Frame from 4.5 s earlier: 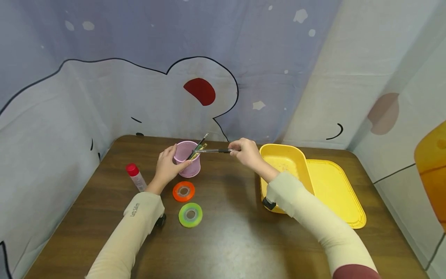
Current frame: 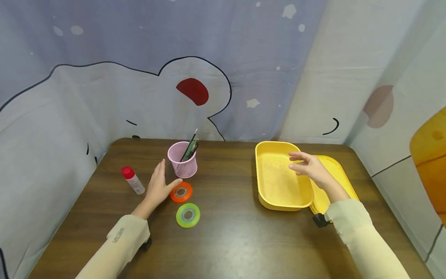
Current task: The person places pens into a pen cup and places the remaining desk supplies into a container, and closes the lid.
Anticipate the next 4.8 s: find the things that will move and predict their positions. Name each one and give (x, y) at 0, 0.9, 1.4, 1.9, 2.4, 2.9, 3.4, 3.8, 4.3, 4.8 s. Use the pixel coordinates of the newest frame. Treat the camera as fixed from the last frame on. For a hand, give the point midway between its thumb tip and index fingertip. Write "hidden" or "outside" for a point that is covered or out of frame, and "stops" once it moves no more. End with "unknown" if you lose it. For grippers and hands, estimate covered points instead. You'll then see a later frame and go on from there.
orange tape roll: (181, 192) (181, 192) (181, 192) (180, 192) (181, 192) (184, 186) (201, 183) (218, 180) (234, 173) hidden
left hand: (172, 169) (174, 183) (176, 188) (179, 191) (179, 191) (182, 187) (197, 184) (214, 180) (231, 173) unknown
right hand: (285, 159) (303, 169) stops

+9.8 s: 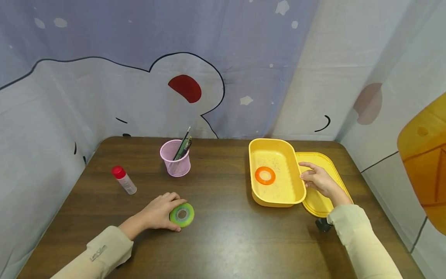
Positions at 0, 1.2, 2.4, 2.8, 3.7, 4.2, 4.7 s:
green tape roll: (182, 215) (210, 181) (253, 174) (262, 177) (267, 188) (267, 192) (267, 193)
left hand: (183, 214) (209, 181) (251, 173) (260, 175) (264, 187) stops

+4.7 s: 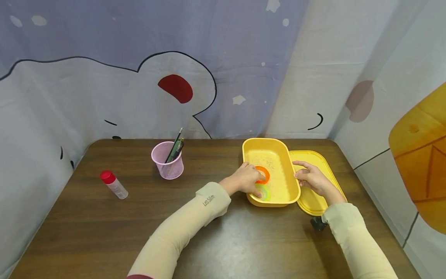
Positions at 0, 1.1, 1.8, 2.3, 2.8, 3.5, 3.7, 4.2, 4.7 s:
glue bottle with red cap: (114, 185) (114, 185) (114, 185) (114, 185) (114, 185) (112, 187) (115, 185) (128, 180) (151, 170)
left hand: (261, 188) (213, 159) (167, 162) (126, 160) (110, 171) (113, 179) (116, 179) (128, 173) (151, 164)

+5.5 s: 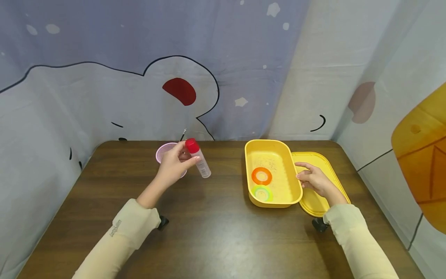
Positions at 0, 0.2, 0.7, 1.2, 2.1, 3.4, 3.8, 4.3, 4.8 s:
glue bottle with red cap: (199, 158) (206, 156) (229, 153) (251, 157) (275, 173) (280, 180) (280, 182) (278, 184) (280, 185)
left hand: (196, 152) (204, 150) (226, 145) (248, 147) (274, 164) (278, 166) (278, 170) (277, 172) (275, 168)

